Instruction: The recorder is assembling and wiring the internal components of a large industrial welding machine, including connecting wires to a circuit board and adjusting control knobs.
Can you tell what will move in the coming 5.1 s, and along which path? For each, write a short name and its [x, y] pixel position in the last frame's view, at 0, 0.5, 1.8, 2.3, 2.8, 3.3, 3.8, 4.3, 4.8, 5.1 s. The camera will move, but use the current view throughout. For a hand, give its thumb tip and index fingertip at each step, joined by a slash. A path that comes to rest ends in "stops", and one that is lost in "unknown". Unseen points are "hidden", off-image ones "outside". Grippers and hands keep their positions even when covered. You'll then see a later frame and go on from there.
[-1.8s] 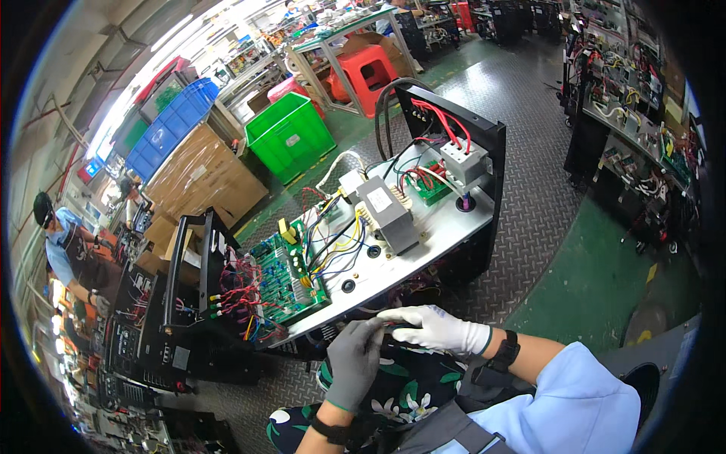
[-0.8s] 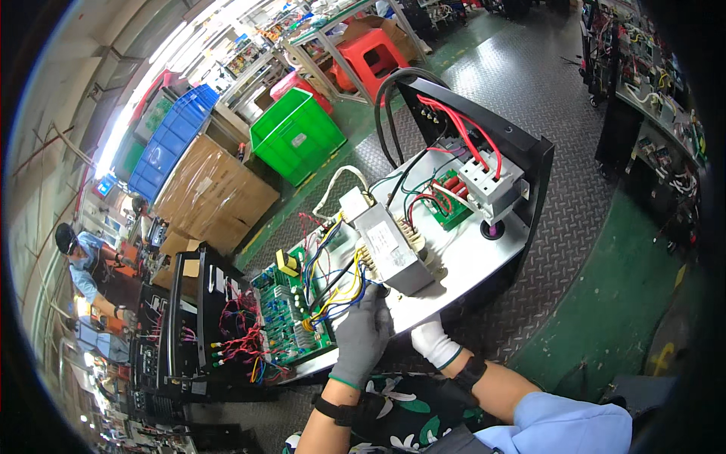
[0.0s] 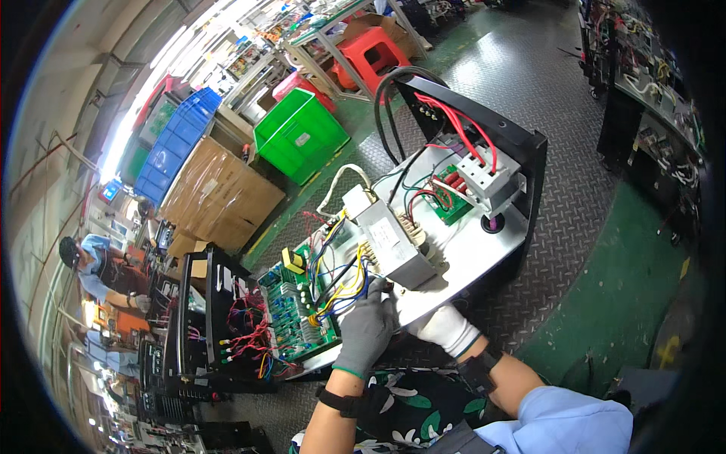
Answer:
multicolored twisted wire harness with connector: hidden hidden [354, 313] [366, 257] [374, 256] [347, 254] [366, 250] [373, 248] [375, 246] [382, 249]
left hand: [389, 305]/[381, 289] [396, 296]/[393, 288] [315, 328]/[314, 323] [321, 261]/[326, 253] [322, 255]/[322, 251] [298, 255]/[294, 250] [245, 379]/[236, 369] [264, 397]/[259, 389] [268, 405]/[264, 398] [269, 406]/[265, 399]
right hand: [416, 294]/[400, 292] [406, 301]/[410, 296] [360, 321]/[342, 310] [381, 299]/[386, 298] [378, 309]/[382, 304] [301, 251]/[302, 243] [320, 260]/[328, 256] [321, 253]/[333, 250] stops

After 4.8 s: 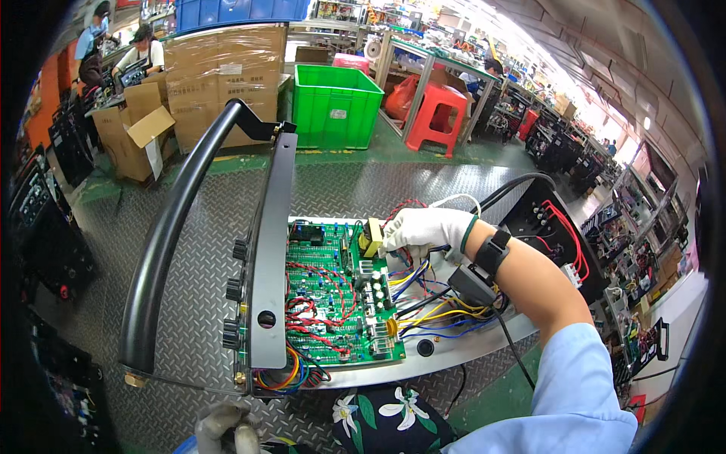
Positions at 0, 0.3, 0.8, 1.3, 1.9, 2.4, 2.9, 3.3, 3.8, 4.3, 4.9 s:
multicolored twisted wire harness with connector: [417, 272] [416, 278] [423, 279] [431, 280] stops
red and black twisted wire with black sleeve: hidden hidden hidden [469, 397] [486, 421] [462, 424] [431, 426] [399, 373] hidden hidden [418, 349]
left hand: [243, 426]/[232, 410] [246, 429]/[238, 414] [257, 405]/[257, 394] [249, 397]/[250, 387] [382, 447]/[394, 431] [426, 436]/[430, 416] [433, 445]/[431, 429] [404, 386]/[406, 372] [404, 354]/[400, 336] [407, 347]/[398, 342] [418, 345]/[414, 340]
right hand: [380, 247]/[400, 252] [379, 250]/[396, 256] [386, 242]/[389, 238] [483, 381]/[479, 372] [492, 433]/[486, 418] [445, 445]/[439, 433] [430, 441]/[404, 412] [400, 366]/[390, 367] [391, 352]/[383, 350] [388, 377]/[386, 362] [435, 392]/[431, 377]

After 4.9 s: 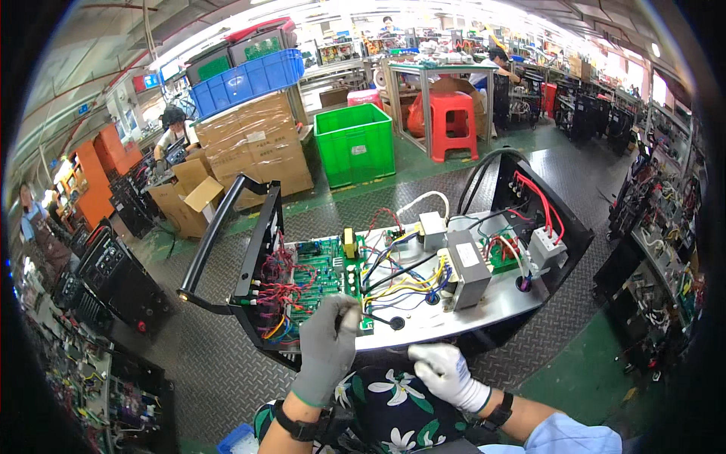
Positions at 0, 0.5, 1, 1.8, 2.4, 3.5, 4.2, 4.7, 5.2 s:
red and black twisted wire with black sleeve: [377, 319] [373, 305] [382, 297] [382, 288] [390, 288] [384, 285] stops
left hand: [356, 307]/[355, 305] [347, 266]/[348, 258] [366, 256]/[365, 252] [361, 262]/[360, 256] [367, 387]/[373, 374] [359, 406]/[366, 391] [345, 382]/[351, 374] [360, 336]/[362, 306] [360, 330]/[364, 307]
right hand: [415, 366]/[410, 352] [409, 331]/[414, 338] [380, 298]/[386, 298] [371, 262]/[367, 260] [372, 265]/[388, 263] [369, 265]/[383, 264] [373, 255]/[373, 238] [567, 217]/[576, 224] [568, 225]/[568, 218]

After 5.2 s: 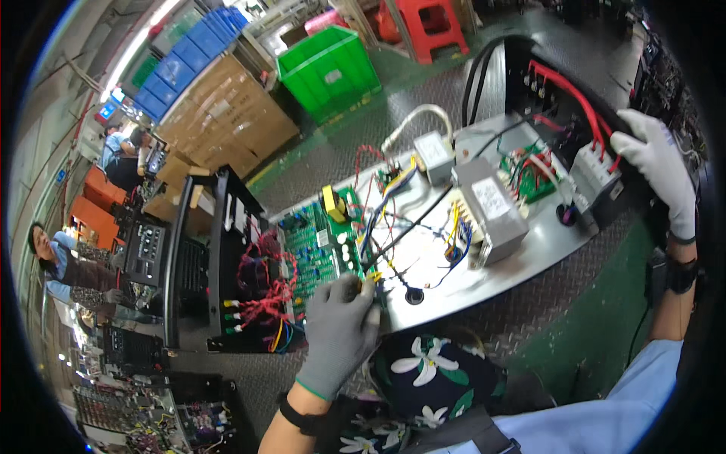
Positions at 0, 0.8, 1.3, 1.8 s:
left hand: [372, 312]/[369, 285] [384, 278]/[360, 251] [377, 263]/[359, 243] [382, 260]/[362, 246]
right hand: [617, 139]/[613, 127] [626, 143]/[619, 135] [636, 153]/[630, 130] [634, 156]/[630, 131]

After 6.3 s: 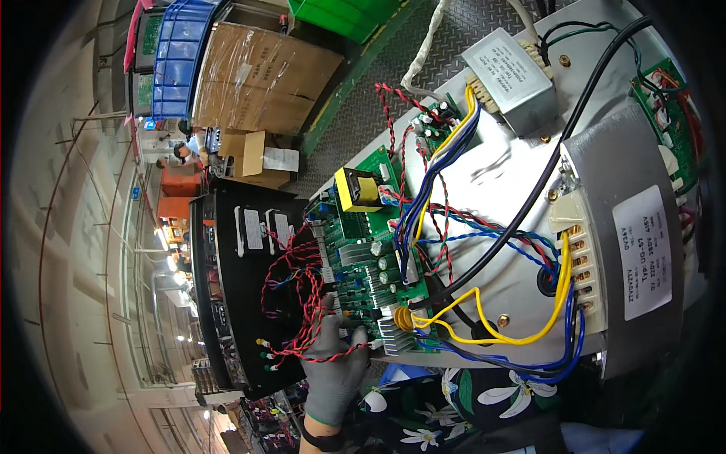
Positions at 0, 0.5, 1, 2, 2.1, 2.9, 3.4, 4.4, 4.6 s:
left hand: [356, 332]/[346, 324] [349, 379]/[343, 373] [319, 376]/[323, 373] [297, 329]/[301, 311] [299, 326]/[303, 309] [301, 322]/[302, 305] [299, 312]/[291, 306] [281, 359]/[298, 353] [288, 346]/[292, 330]

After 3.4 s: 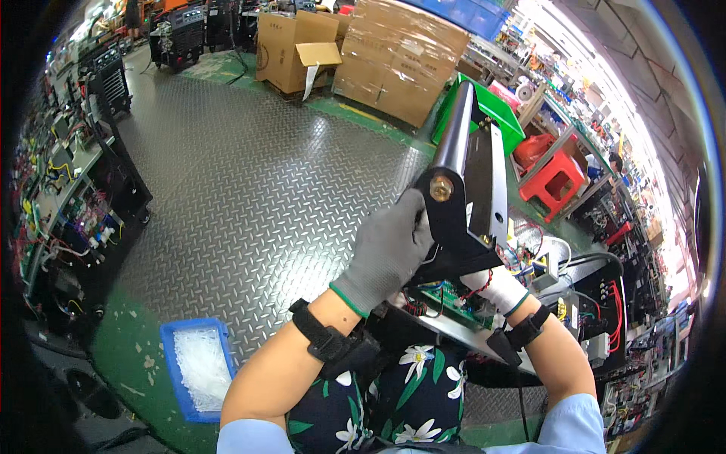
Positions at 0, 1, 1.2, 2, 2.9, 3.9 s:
left hand: [423, 223]/[416, 211] [361, 229]/[368, 244] [359, 224]/[362, 214] [380, 238]/[384, 215] [373, 225]/[362, 216] [359, 235]/[355, 227]
right hand: [455, 266]/[448, 245] [437, 287]/[427, 262] [410, 247]/[395, 248] [397, 232]/[397, 237] [458, 290]/[447, 272] [419, 223]/[418, 218]

